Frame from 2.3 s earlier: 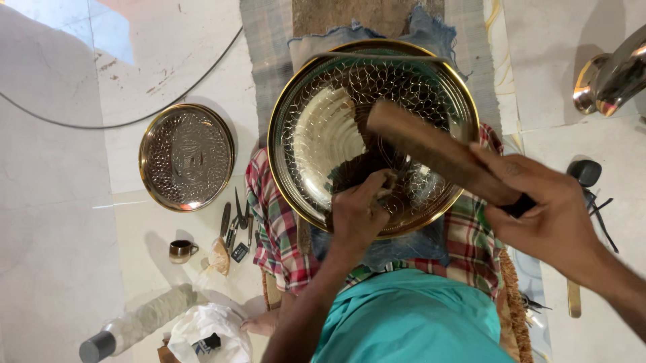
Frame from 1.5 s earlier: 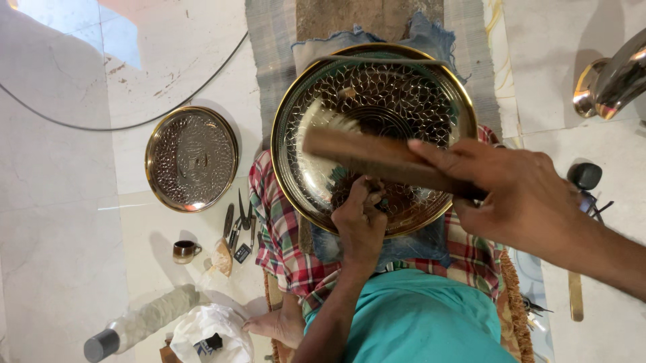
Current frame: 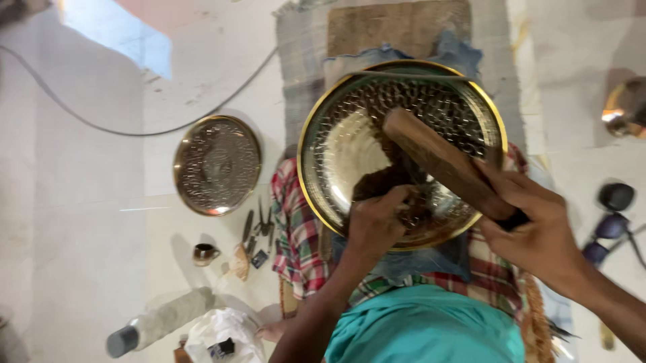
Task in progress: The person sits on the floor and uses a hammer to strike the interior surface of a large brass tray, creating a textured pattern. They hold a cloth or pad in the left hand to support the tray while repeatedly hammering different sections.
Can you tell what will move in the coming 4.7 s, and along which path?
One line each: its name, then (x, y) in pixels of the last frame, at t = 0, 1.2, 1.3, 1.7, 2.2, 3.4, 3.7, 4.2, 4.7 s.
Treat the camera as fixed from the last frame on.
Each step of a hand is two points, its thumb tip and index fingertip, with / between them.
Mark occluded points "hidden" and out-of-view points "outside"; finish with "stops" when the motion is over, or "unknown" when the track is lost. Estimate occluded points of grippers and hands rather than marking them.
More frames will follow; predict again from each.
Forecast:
wooden mallet stick: (454, 169) (415, 184) (425, 190) (418, 179) (447, 192) (483, 266) (477, 234) (468, 213) (444, 187)
small metal chisel: (407, 202) (390, 217) (389, 217) (393, 213) (393, 213) (418, 201) (409, 203) (400, 208) (393, 204)
left hand: (393, 209)/(412, 188) (387, 220)/(389, 204) (387, 224)/(386, 199) (386, 223)/(390, 201) (397, 222)/(407, 195) (410, 192)/(431, 195) (389, 217)/(412, 191) (387, 216)/(409, 197) (389, 223)/(395, 197)
right hand: (478, 216)/(474, 149) (456, 215)/(394, 165) (458, 218)/(393, 172) (454, 213)/(405, 148) (478, 231)/(433, 169) (474, 303)/(502, 265) (475, 278)/(497, 236) (514, 257)/(487, 204) (492, 226)/(461, 162)

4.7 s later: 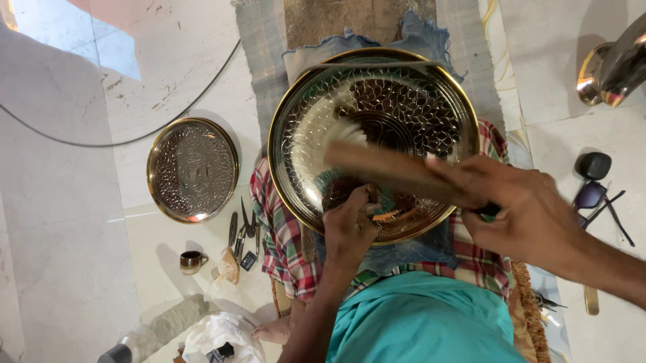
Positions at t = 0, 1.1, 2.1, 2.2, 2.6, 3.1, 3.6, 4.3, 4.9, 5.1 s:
wooden mallet stick: (419, 178) (402, 178) (422, 180) (423, 183) (478, 224) (473, 270) (467, 239) (429, 178) (487, 218) (487, 260)
small metal chisel: (371, 197) (371, 215) (382, 209) (385, 205) (396, 213) (414, 224) (367, 210) (370, 215) (383, 212) (407, 212)
left hand: (370, 216)/(374, 190) (367, 216)/(362, 202) (374, 221)/(384, 194) (376, 224)/(387, 195) (383, 223)/(410, 206) (408, 232)/(421, 228) (367, 208)/(371, 201) (373, 227)/(371, 204) (396, 215)/(402, 202) (413, 229)/(420, 211)
right hand: (469, 214)/(432, 153) (448, 209)/(387, 155) (460, 213)/(415, 157) (463, 221)/(431, 166) (481, 261)/(500, 210) (483, 317)/(500, 276) (467, 278)/(490, 236) (463, 208)/(401, 160) (470, 262)/(490, 219) (478, 295)/(506, 258)

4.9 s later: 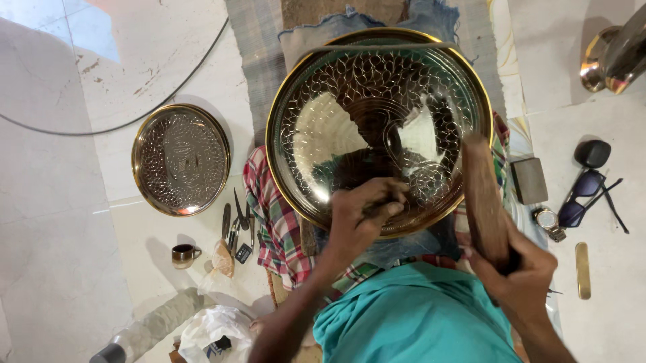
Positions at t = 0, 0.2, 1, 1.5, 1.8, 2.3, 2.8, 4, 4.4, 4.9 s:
wooden mallet stick: (487, 207) (484, 248) (503, 269) (498, 234) (477, 193) (447, 169) (429, 154) (467, 241) (500, 274) (481, 275)
small metal chisel: (382, 203) (406, 201) (424, 220) (396, 199) (369, 202) (366, 207) (378, 198) (406, 206) (422, 220) (419, 229)
left hand: (396, 205)/(402, 191) (412, 219)/(420, 201) (399, 218)/(415, 217) (376, 201)/(405, 187) (367, 203)/(375, 189) (367, 203)/(370, 198) (371, 207)/(385, 195) (407, 212)/(425, 204) (404, 222)/(418, 221) (398, 220)/(414, 227)
right hand: (469, 251)/(490, 207) (474, 282)/(503, 245) (487, 289)/(520, 265) (472, 272)/(498, 241) (475, 241)/(495, 190) (492, 196)/(420, 166) (487, 194)/(450, 135) (482, 289)/(495, 242) (484, 302)/(505, 276) (487, 292)/(508, 280)

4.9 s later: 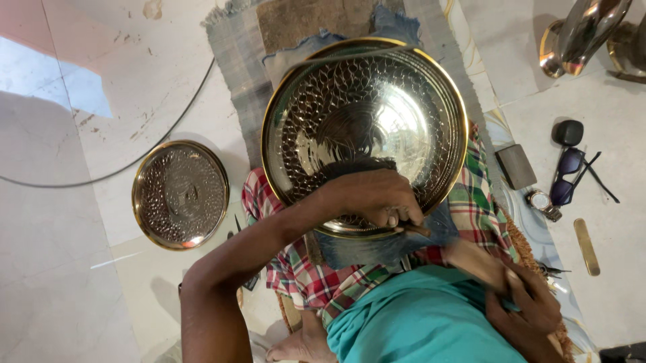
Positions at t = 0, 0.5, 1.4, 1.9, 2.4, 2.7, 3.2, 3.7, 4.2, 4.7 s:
wooden mallet stick: (485, 268) (480, 249) (492, 259) (497, 252) (469, 225) (444, 200) (447, 162) (432, 157) (461, 212) (471, 256)
small metal chisel: (415, 229) (426, 210) (428, 223) (421, 217) (390, 204) (360, 199) (356, 216) (378, 197) (387, 203) (415, 219)
left hand: (393, 224)/(410, 228) (407, 215)/(429, 211) (403, 218)/(430, 225) (398, 219)/(426, 218) (379, 209)/(396, 192) (362, 208)/(365, 201) (358, 210)/(363, 199) (363, 207)/(381, 197) (380, 215)/(405, 194) (388, 221)/(416, 217)
right hand: (494, 284)/(510, 268) (486, 280)/(503, 249) (494, 287)/(515, 255) (491, 280)/(514, 245) (479, 265)/(489, 218) (459, 246)/(458, 193) (491, 184)/(425, 165) (482, 197)/(446, 147) (498, 254)/(481, 200) (487, 299)/(496, 259)

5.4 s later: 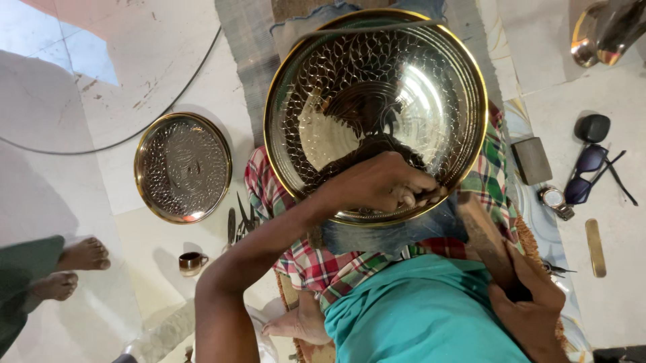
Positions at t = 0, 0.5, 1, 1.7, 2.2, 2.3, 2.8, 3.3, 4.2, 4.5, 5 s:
wooden mallet stick: (492, 245) (490, 229) (528, 227) (463, 177) (425, 168) (415, 165) (423, 164) (429, 158) (492, 219) (484, 238) (491, 247)
small metal chisel: (429, 196) (427, 198) (424, 202) (388, 193) (373, 201) (373, 202) (369, 216) (377, 201) (406, 201) (421, 204) (417, 192)
left hand: (414, 201)/(442, 194) (404, 201)/(437, 193) (412, 207)/(429, 202) (382, 204)/(391, 180) (374, 204)/(377, 196) (376, 211)/(376, 197) (372, 212)/(376, 200) (376, 211)/(380, 200) (397, 211)/(416, 200) (407, 214)/(419, 207) (415, 201)/(428, 188)
right hand: (493, 284)/(513, 246) (493, 265)/(510, 223) (503, 246)/(521, 226) (501, 211)/(479, 159) (462, 192)/(415, 146) (451, 191)/(401, 145) (464, 186)/(402, 168) (445, 176)/(395, 144) (500, 258)/(513, 209) (497, 280)/(510, 238) (492, 287)/(512, 248)

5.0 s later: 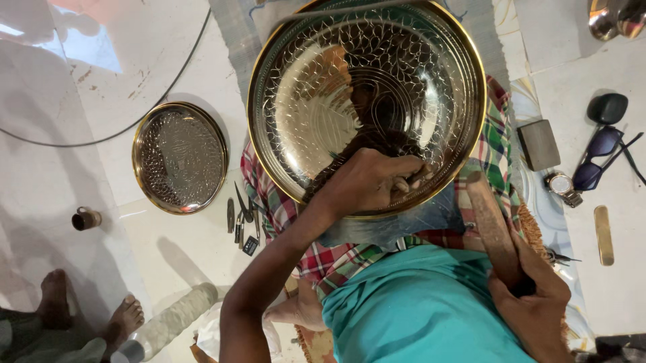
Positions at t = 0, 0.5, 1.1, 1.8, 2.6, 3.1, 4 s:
wooden mallet stick: (496, 232) (496, 231) (480, 197) (457, 148) (420, 125) (428, 134) (464, 201)
small metal chisel: (416, 176) (423, 187) (398, 184) (360, 190) (361, 193) (374, 185) (394, 183)
left hand: (413, 186)/(427, 173) (416, 193)/(433, 183) (378, 193)/(406, 176) (367, 188)/(367, 186) (366, 195)/(369, 187) (374, 190)/(381, 185) (382, 196)/(402, 187)
right hand: (495, 274)/(518, 234) (493, 276)/(517, 232) (505, 241)/(507, 190) (472, 189)/(423, 115) (445, 159)/(372, 92) (467, 175)/(433, 104) (501, 251)/(495, 194)

